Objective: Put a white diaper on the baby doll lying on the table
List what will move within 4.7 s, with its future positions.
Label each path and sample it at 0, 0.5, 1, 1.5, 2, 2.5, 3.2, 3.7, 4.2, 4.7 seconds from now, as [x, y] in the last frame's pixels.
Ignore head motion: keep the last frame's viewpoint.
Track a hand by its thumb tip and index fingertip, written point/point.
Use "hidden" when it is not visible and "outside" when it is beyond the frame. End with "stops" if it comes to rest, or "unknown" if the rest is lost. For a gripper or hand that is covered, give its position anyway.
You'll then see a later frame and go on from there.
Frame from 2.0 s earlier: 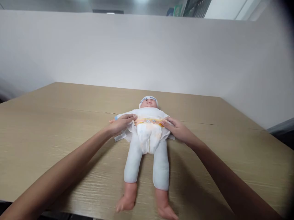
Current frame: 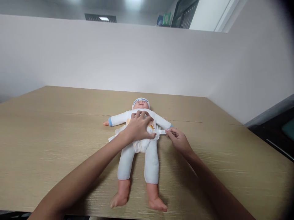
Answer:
white diaper with orange print: [142, 136] [141, 136] [140, 135] [141, 135] [140, 134] [135, 134] [136, 135] [139, 134] [137, 133] [138, 136]
left hand: [155, 135]/[154, 121] [159, 137]/[157, 139] [157, 136]/[155, 121] [155, 137]/[155, 121] [131, 121]/[129, 121] [122, 119]/[119, 121] [121, 119]/[115, 125] [131, 114]/[131, 117] [131, 118]/[128, 122] [133, 153]/[134, 152]
right hand: [165, 129]/[169, 136] [165, 130]/[169, 137] [155, 122]/[159, 130] [154, 131]/[151, 126] [155, 134]/[149, 125] [127, 129]/[127, 128] [127, 129]/[126, 123] [133, 121]/[130, 112] [138, 119]/[135, 111] [145, 153]/[144, 152]

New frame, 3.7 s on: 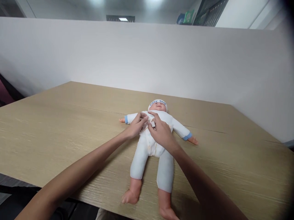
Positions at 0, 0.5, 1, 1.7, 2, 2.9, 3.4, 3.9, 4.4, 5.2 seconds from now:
left hand: [149, 116]/[147, 119] [148, 120]/[143, 123] [151, 157]/[151, 156] [154, 151]/[144, 151] [152, 148]/[147, 148] [150, 147]/[144, 143] [149, 148]/[145, 143] [151, 142]/[150, 140] [149, 141]/[151, 139] [149, 140]/[148, 139]
right hand: [150, 123]/[148, 113] [156, 122]/[153, 114] [164, 160]/[162, 158] [159, 153]/[162, 158] [159, 152]/[159, 155] [161, 152]/[168, 145] [162, 150]/[164, 151] [159, 147]/[161, 151] [159, 146]/[157, 143] [161, 145]/[162, 147]

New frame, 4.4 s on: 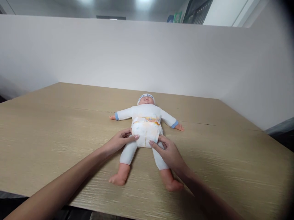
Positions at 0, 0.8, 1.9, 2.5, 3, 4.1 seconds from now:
baby doll in white outfit: [147, 121] [147, 121] [147, 122] [158, 151] outside outside
white diaper with orange print: [147, 131] [147, 131] [148, 132] [167, 167] outside outside
left hand: [140, 136]/[142, 134] [139, 134]/[140, 134] [130, 117]/[129, 109] [130, 143]/[123, 138] unknown
right hand: [151, 141]/[148, 138] [152, 139]/[154, 141] [163, 119]/[168, 114] [173, 136]/[170, 132] outside outside

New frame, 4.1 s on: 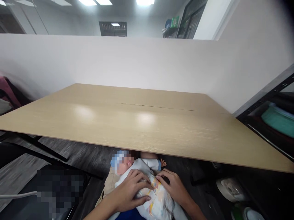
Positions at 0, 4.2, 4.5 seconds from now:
baby doll in white outfit: [143, 186] [135, 188] [134, 190]
white diaper with orange print: [156, 199] [157, 170] [157, 170]
left hand: [151, 202]/[155, 190] [163, 219]/[166, 198] outside/[168, 203]
right hand: [158, 175]/[157, 181] [177, 160]/[170, 161] [156, 171]/[149, 161]

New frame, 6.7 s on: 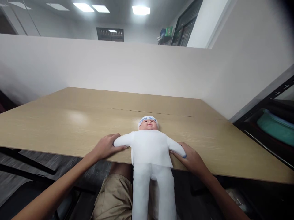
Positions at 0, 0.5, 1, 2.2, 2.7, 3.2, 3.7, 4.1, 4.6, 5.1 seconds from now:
baby doll in white outfit: [152, 159] [149, 128] [147, 114] stops
white diaper with orange print: [155, 175] [155, 175] [155, 175] [155, 175] [155, 175] [156, 205] [156, 204] [151, 197] [148, 195] [143, 176]
left hand: [126, 146]/[120, 142] [130, 122]/[125, 120] [131, 110]/[128, 107] [124, 117]/[128, 118] [146, 190]/[146, 194] [158, 203]/[155, 195] outside/[143, 210] [141, 199]/[140, 195] [149, 211]/[142, 197] [126, 154]/[128, 153]
right hand: [172, 150]/[174, 148] [164, 124]/[166, 124] [159, 113]/[162, 113] [173, 124]/[171, 118] unknown

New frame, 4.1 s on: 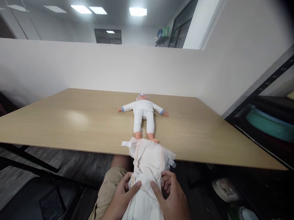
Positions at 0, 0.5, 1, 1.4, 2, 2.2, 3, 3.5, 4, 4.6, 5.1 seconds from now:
baby doll in white outfit: [143, 111] [143, 111] [143, 111] [143, 111] [144, 108] [143, 103] [141, 101] [144, 105] [143, 110] stops
white diaper with orange print: [147, 177] [145, 178] [141, 164] [141, 159] [143, 154] [144, 149] [143, 134] [142, 125] [142, 125] [142, 125] [143, 120]
left hand: [140, 181]/[139, 180] [146, 191]/[141, 182] [126, 145]/[127, 145] [134, 133]/[151, 131] [151, 125]/[156, 124] [149, 110]/[155, 104] [149, 101]/[151, 95] [149, 113]/[152, 107] [124, 131]/[135, 128] [134, 132]/[136, 128] [136, 120]/[137, 123]
right hand: [153, 180]/[162, 174] [140, 161]/[139, 146] [140, 156]/[137, 143] [140, 155]/[137, 143] [142, 149]/[139, 138] [142, 136]/[139, 127] unknown

